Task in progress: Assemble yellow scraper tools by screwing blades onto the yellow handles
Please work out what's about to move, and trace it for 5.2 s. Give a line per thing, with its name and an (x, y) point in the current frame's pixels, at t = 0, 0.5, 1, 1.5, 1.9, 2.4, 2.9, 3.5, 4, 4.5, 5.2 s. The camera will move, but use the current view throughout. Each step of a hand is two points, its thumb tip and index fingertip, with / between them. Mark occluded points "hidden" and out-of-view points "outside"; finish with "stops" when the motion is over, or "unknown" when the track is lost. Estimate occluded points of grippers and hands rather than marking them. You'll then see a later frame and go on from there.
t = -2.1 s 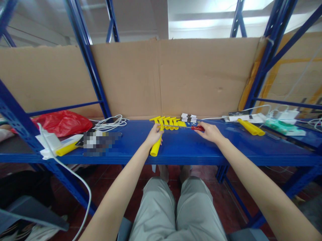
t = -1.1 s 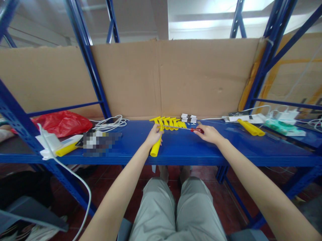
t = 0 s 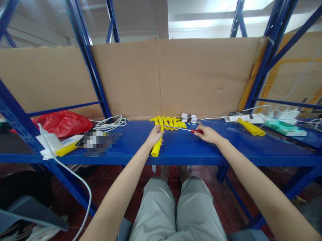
red-handled screwdriver: (187, 130) (188, 129) (191, 132) (193, 133) (198, 132) (200, 132) (200, 131) (199, 129) stops
black-and-white card sleeve: (194, 116) (194, 116) (194, 116) (194, 116) (194, 116) (194, 116) (194, 116) (194, 116) (192, 116) (191, 116) (189, 108)
right hand: (195, 133)/(195, 133) (195, 132)/(196, 131) (198, 133)/(198, 131) (201, 133)/(201, 131) (209, 132)/(207, 131) (211, 132)/(207, 130) (208, 131)/(205, 129) (195, 121)/(196, 120) (190, 114)/(195, 116) (189, 115)/(194, 116) (194, 109)/(197, 107)

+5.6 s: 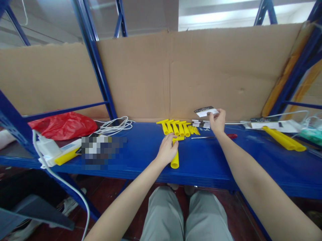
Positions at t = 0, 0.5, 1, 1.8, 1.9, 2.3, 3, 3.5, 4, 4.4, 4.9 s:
yellow T-shaped scraper: (176, 151) (176, 148) (173, 149) (164, 131) (163, 130) (165, 128) (176, 133) (190, 142) (197, 145) stops
black-and-white card sleeve: (206, 111) (210, 111) (205, 119) (192, 125) (192, 129) (189, 133) (184, 137) (185, 133) (187, 131) (188, 133) (188, 135)
left hand: (176, 141)/(178, 137) (178, 143)/(174, 144) (178, 141)/(175, 143) (159, 125)/(161, 124) (158, 125)/(160, 124) (163, 124)/(163, 123) (170, 124)/(172, 126) (174, 123)/(177, 129) (176, 124)/(179, 129) (181, 134)/(180, 132) (181, 137)/(181, 133)
right hand: (212, 114)/(216, 108) (218, 114)/(223, 109) (211, 120)/(217, 117) (197, 128)/(199, 126) (197, 129)/(199, 128) (194, 132)/(198, 132) (191, 135)/(197, 135) (192, 131)/(200, 134) (194, 128)/(201, 132) (194, 128)/(199, 132) (195, 128)/(198, 130)

